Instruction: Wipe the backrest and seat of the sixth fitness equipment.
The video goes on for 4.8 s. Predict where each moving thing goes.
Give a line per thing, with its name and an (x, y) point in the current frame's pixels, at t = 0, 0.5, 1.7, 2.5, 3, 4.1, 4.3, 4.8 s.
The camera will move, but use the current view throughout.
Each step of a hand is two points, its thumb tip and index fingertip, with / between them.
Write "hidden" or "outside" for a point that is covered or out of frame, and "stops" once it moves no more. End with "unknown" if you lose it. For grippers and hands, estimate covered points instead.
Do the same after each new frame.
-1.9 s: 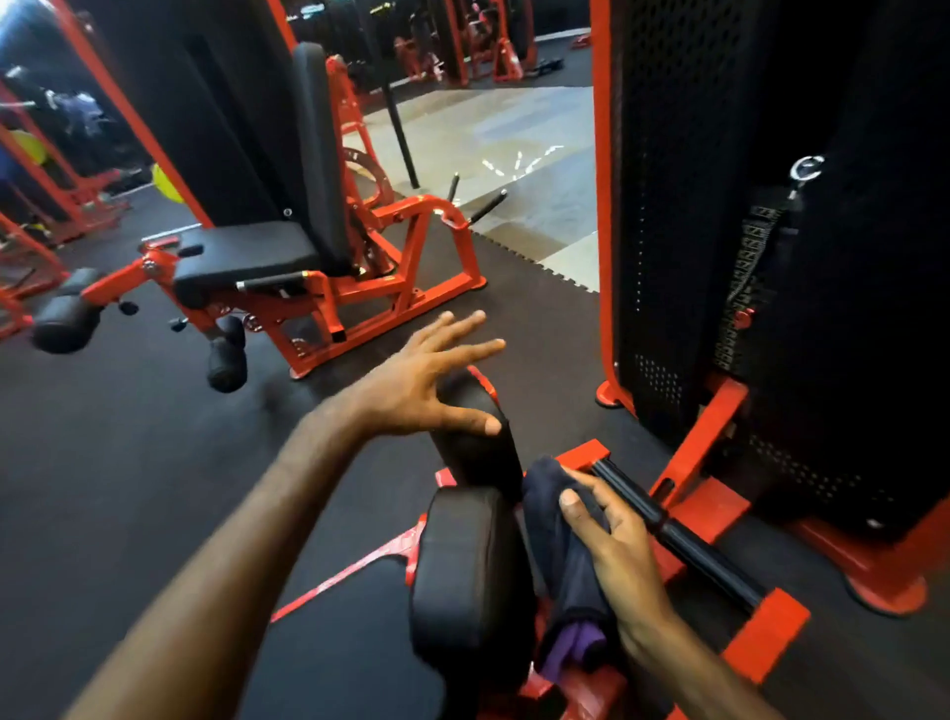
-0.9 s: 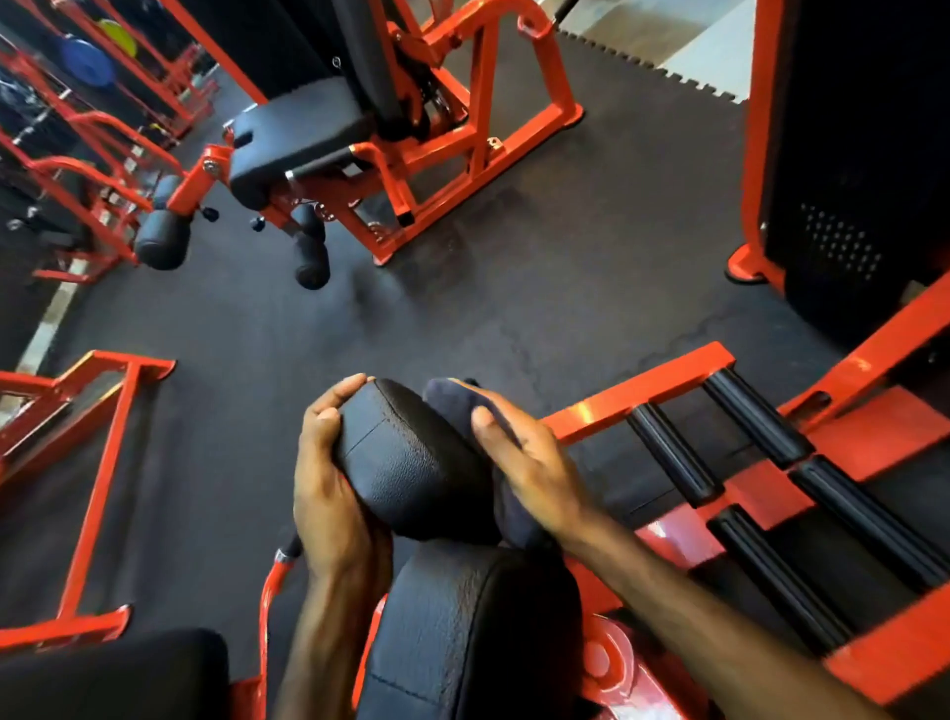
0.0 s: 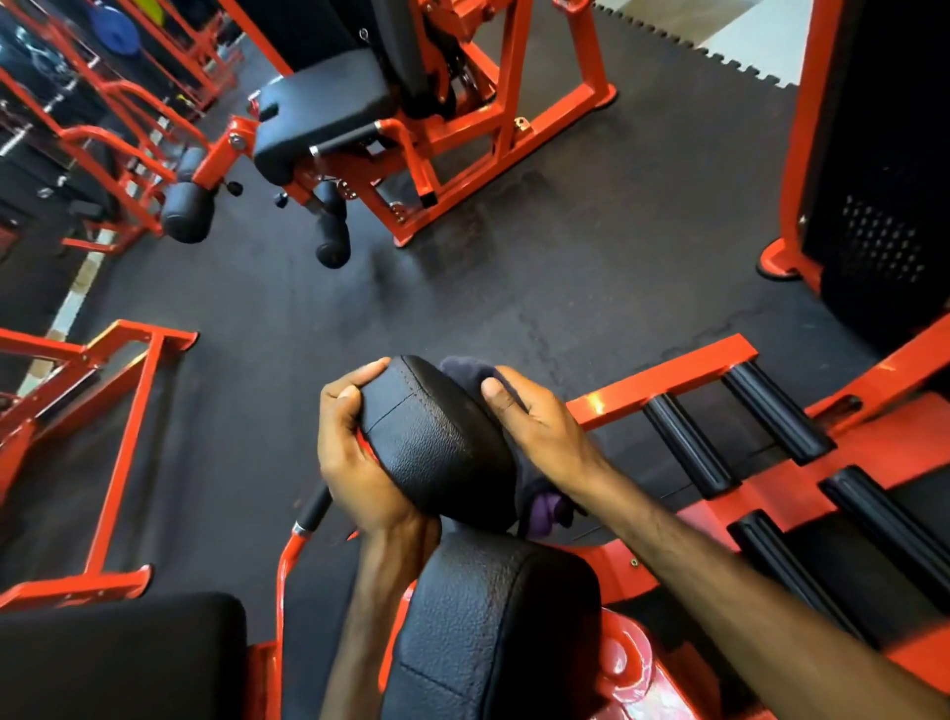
dark blue and purple cloth: (522, 460) (429, 372) (532, 434) (532, 423) (506, 408) (519, 461) (542, 469) (576, 455)
black padded knee rest: (438, 442) (439, 454) (453, 427) (454, 442) (457, 450) (433, 434) (443, 439) (446, 442)
black padded knee rest: (493, 631) (493, 631) (502, 642) (786, 612) (641, 643) stops
left hand: (356, 398)/(386, 376) (349, 399)/(377, 382) (535, 672)/(470, 532) (530, 427)/(505, 384) (343, 415)/(301, 384) (363, 405)/(388, 379) stops
right hand: (475, 376)/(460, 370) (415, 360)/(390, 350) (417, 362)/(399, 372) (408, 366)/(394, 372) (377, 348)/(368, 386) (520, 517)/(495, 515) (545, 509)/(522, 525) (554, 439)/(541, 432)

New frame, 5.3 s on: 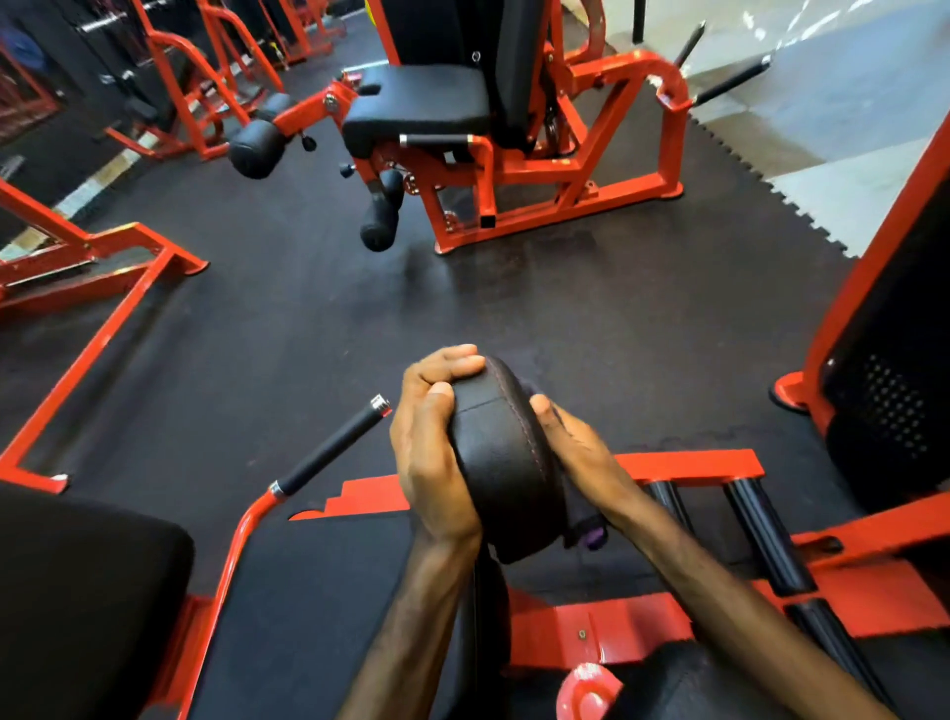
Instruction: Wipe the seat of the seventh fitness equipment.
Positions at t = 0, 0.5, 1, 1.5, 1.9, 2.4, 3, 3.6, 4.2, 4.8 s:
dark blue and purple cloth: (579, 512) (585, 488) (550, 421) outside hidden hidden hidden hidden hidden hidden
black padded knee rest: (505, 457) (509, 458) (512, 483) (512, 483) hidden hidden hidden hidden hidden hidden
left hand: (446, 398)/(479, 380) (448, 395)/(458, 334) (446, 372)/(410, 329) outside unknown
right hand: (523, 402)/(496, 401) (493, 366)/(476, 380) (428, 322)/(417, 367) outside unknown

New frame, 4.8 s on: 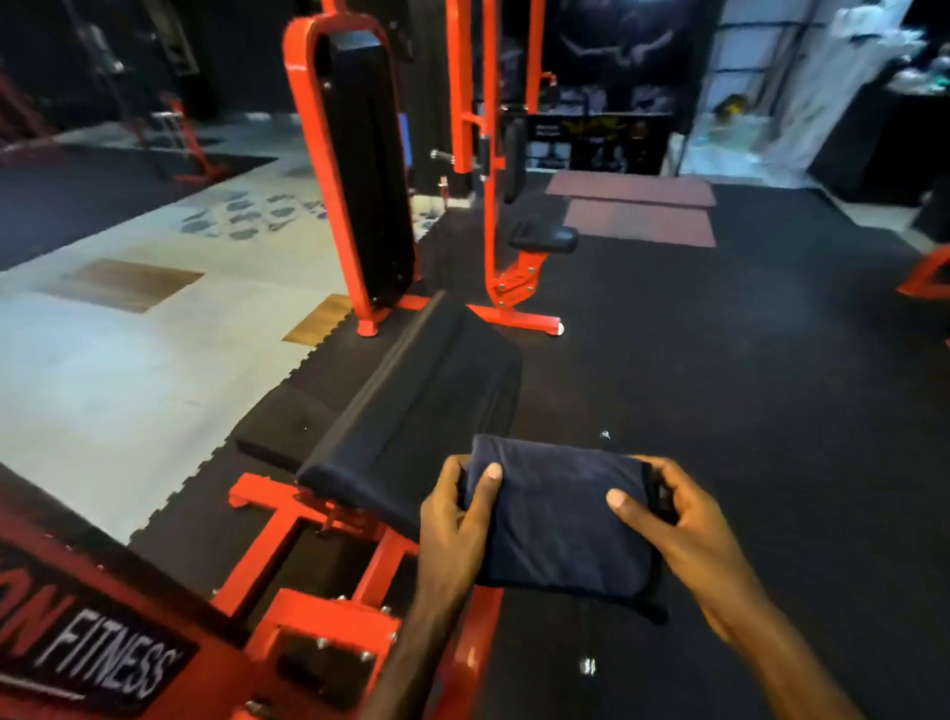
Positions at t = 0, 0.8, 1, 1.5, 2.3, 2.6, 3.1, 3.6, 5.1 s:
dark blue and purple cloth: (564, 520) (524, 303) (508, 284) (440, 295) (427, 304) (426, 309) (430, 312) (426, 314) (413, 319)
left hand: (490, 471)/(489, 483) (500, 324)/(498, 331) (502, 304)/(490, 310) (467, 315)/(462, 318) (466, 304)/(460, 292) (457, 293)/(454, 287) (467, 307)/(466, 310) (466, 298)/(460, 311) (455, 309)/(457, 317)
right hand: (613, 501)/(617, 470) (523, 273)/(513, 258) (491, 257)/(478, 244) (444, 309)/(422, 304) (443, 311)/(404, 318) (441, 307)/(400, 317) (452, 302)/(456, 316) (447, 302)/(454, 314) (434, 304)/(447, 314)

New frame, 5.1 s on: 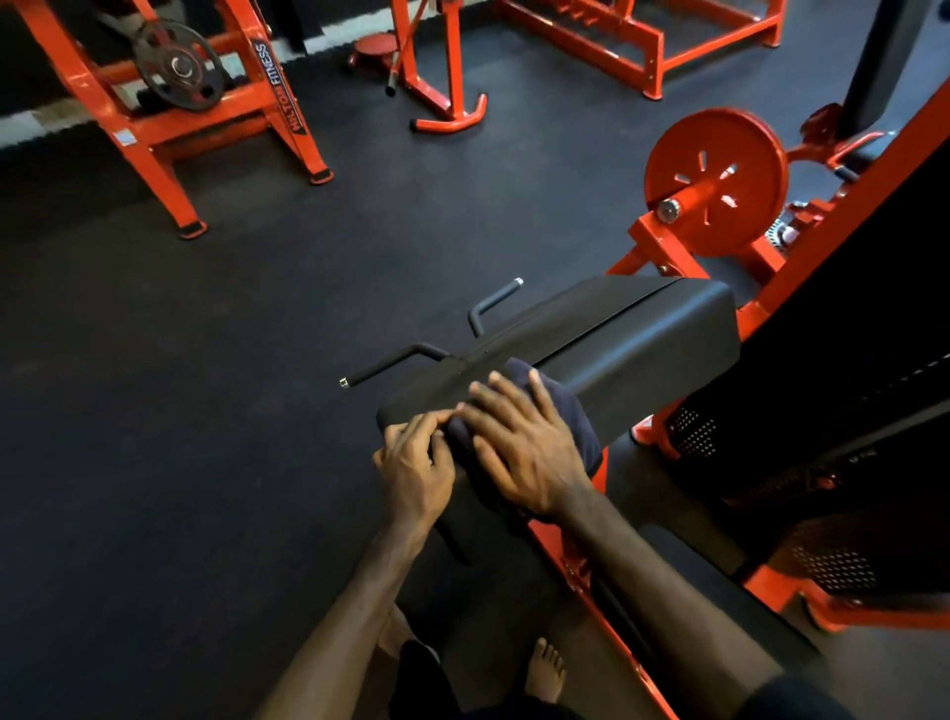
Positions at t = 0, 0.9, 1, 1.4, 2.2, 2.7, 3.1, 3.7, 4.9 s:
dark blue and purple cloth: (537, 416) (545, 408) (542, 414) (552, 416) (563, 397) (566, 393) (574, 391) (588, 383) (599, 369)
left hand: (437, 438)/(450, 416) (462, 424)/(457, 412) (464, 423)/(462, 412) (471, 428)/(474, 413) (494, 408)/(490, 407) (498, 409)/(496, 401) (498, 410)/(498, 400) (498, 409)/(498, 400) (532, 386)/(535, 376)
right hand: (480, 429)/(473, 403) (500, 403)/(502, 396) (509, 425)/(508, 403) (514, 409)/(515, 391) (535, 381)/(535, 374) (548, 408)/(545, 383) (554, 398)/(552, 378) (565, 379)/(558, 365) (593, 341)/(590, 343)

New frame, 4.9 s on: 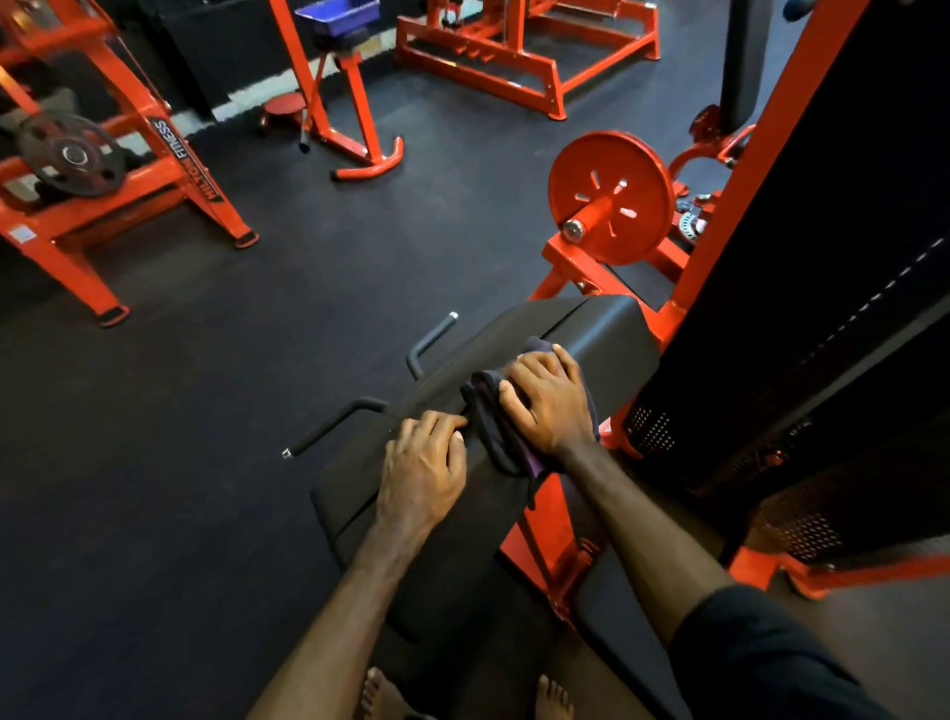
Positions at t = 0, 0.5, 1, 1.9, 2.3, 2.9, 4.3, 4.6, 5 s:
dark blue and purple cloth: (520, 408) (526, 393) (532, 378) (540, 371) (548, 364) (562, 352) (595, 331) (604, 309) (569, 286)

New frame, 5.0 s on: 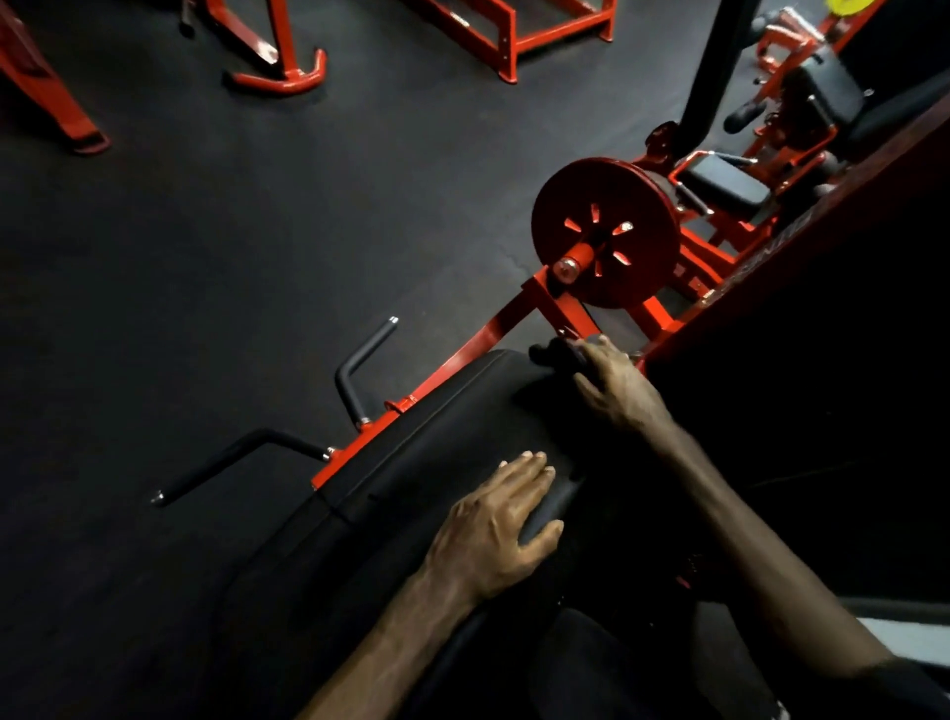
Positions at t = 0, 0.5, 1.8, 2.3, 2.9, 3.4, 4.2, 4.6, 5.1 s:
dark blue and purple cloth: (576, 359) (557, 384) (527, 390) (505, 371) (477, 389) (481, 377) (499, 399) (488, 419) (469, 428)
left hand: (555, 520)/(545, 466) (557, 521)/(542, 462) (294, 519)/(291, 508) (315, 493)/(320, 490) (313, 492)/(322, 499) (311, 492)/(319, 500) (311, 493)/(317, 506) (312, 492)/(316, 509) (308, 493)/(308, 515)
right hand: (574, 380)/(573, 351) (509, 410)/(485, 381) (466, 429)/(452, 388) (457, 393)/(450, 364) (421, 415)/(414, 389) (428, 400)/(428, 370) (439, 430)/(437, 394) (428, 458)/(418, 418) (393, 465)/(386, 425)

